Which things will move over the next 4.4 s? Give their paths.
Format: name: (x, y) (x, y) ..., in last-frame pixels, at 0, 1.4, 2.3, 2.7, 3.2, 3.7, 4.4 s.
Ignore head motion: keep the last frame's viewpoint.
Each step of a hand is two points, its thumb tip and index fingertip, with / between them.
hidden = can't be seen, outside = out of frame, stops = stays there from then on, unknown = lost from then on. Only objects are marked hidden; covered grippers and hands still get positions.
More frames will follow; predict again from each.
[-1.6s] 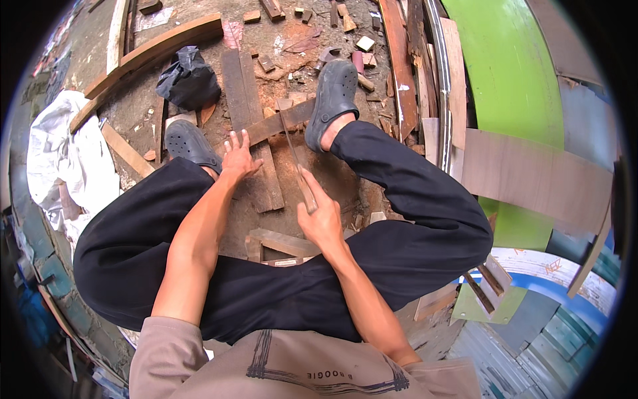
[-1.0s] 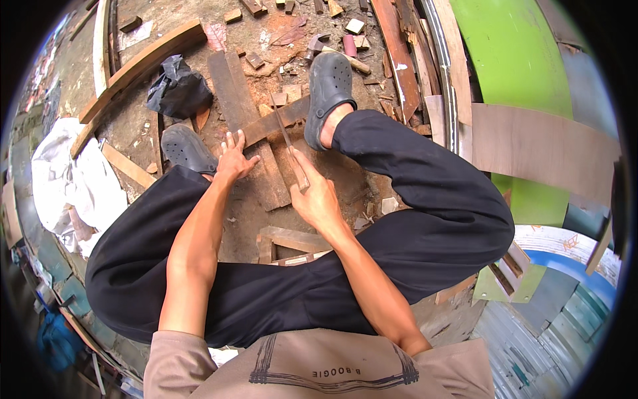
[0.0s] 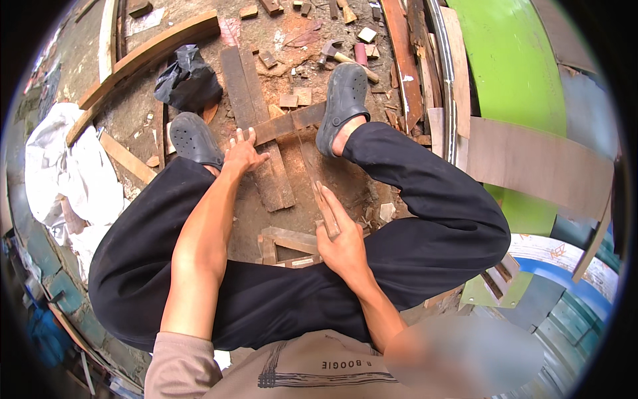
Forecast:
hand saw with wooden handle: (316, 184) (314, 184) (301, 140) (301, 141) (316, 185) (314, 180) (317, 186)
right hand: (320, 219)/(324, 177) (318, 217)/(323, 177) (305, 179)/(308, 147) (306, 190)/(313, 150) (319, 223)/(324, 182) (316, 215)/(322, 174) (320, 226)/(326, 184)

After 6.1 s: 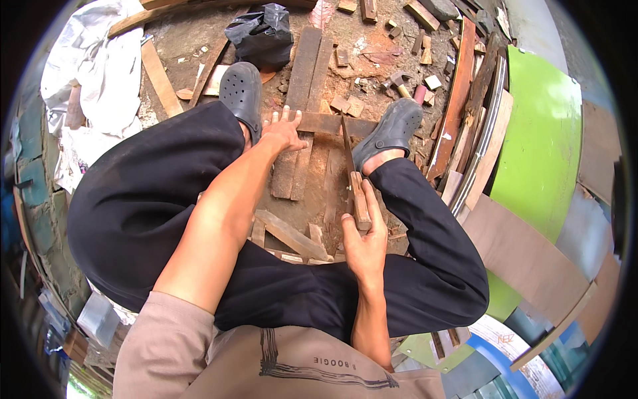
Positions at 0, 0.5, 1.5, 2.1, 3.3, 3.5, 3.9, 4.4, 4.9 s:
hand saw with wooden handle: (353, 173) (352, 167) (350, 147) (352, 186) (372, 230) (388, 230) (379, 221) (355, 203) (347, 203)
right hand: (347, 217)/(366, 181) (344, 212)/(362, 171) (341, 190)/(358, 155) (343, 217)/(363, 178) (362, 283)/(384, 244) (372, 292)/(396, 256) (364, 276)/(390, 241) (348, 250)/(369, 217) (338, 247)/(357, 215)

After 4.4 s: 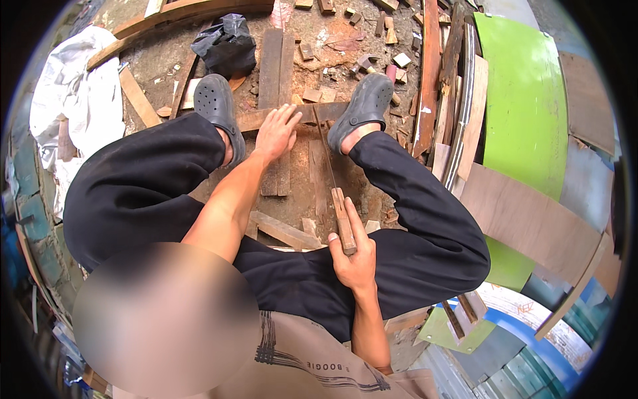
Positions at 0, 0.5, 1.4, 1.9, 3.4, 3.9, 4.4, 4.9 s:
hand saw with wooden handle: (335, 187) (329, 188) (323, 175) (321, 175) (321, 146) (318, 134) (317, 131) (317, 126)
left hand: (293, 136)/(302, 116) (291, 132)/(294, 108) (287, 140)/(290, 107) (289, 143)/(290, 110) (296, 144)/(297, 111) (293, 145)/(295, 111) unknown
right hand: (335, 235)/(351, 197) (326, 234)/(340, 199) (320, 212)/(333, 173) (322, 213)/(334, 175) (321, 166)/(328, 153) (319, 155)/(324, 143) (317, 153)/(321, 143) (319, 150)/(320, 140)

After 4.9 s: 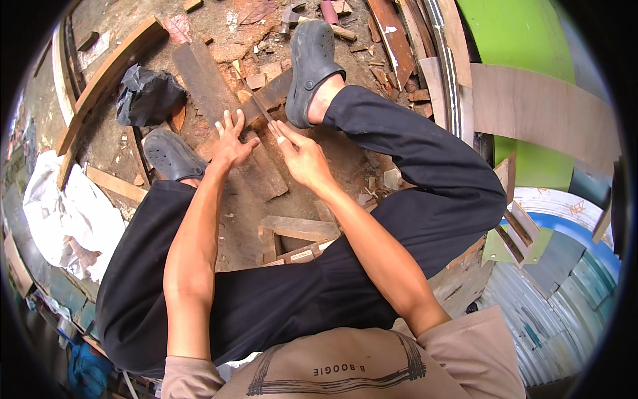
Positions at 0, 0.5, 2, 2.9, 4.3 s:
hand saw with wooden handle: (269, 119) (271, 121) (281, 135) (283, 126) (320, 163)
right hand: (283, 144)/(281, 130) (287, 144)/(285, 129) (297, 154)/(294, 139) (292, 138)/(295, 127) (344, 213)/(351, 175)

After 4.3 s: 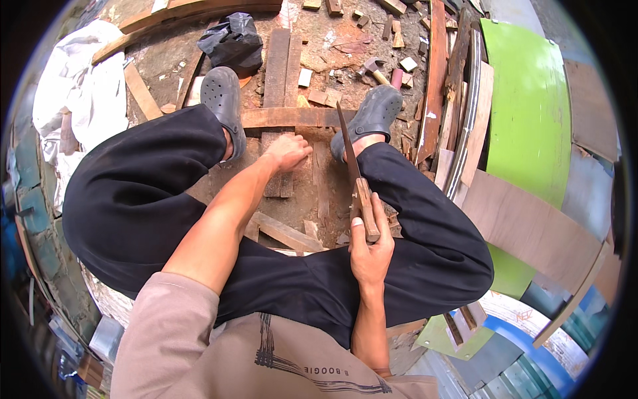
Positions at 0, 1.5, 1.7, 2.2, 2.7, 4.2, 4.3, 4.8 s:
hand saw with wooden handle: (357, 176) (327, 155) (327, 152) (329, 139) (331, 172) (333, 171) (328, 134) (333, 178)
left hand: (303, 159)/(303, 153) (292, 126)/(297, 105) stops
right hand: (357, 222)/(373, 197) (324, 180)/(336, 160) (325, 181)/(336, 158) (324, 170)/(335, 153) (326, 194)/(338, 169) (331, 198)/(340, 170) (326, 170)/(336, 145) (328, 199)/(338, 171)

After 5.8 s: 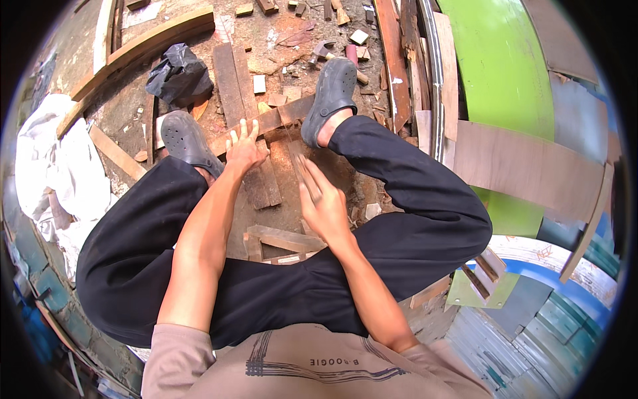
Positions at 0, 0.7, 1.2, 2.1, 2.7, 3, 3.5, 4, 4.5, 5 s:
hand saw with wooden handle: (299, 160) (292, 155) (294, 146) (297, 165) (308, 184) (297, 155) (308, 184) (301, 176) (293, 141) (299, 166)
right hand: (305, 192)/(308, 163) (302, 193)/(304, 165) (297, 180)/(300, 156) (301, 191)/(302, 161) (317, 213)/(316, 183) (308, 191)/(308, 161) (320, 217)/(318, 185) (309, 203)/(308, 171) (300, 179)/(301, 150) (308, 201)/(309, 167)

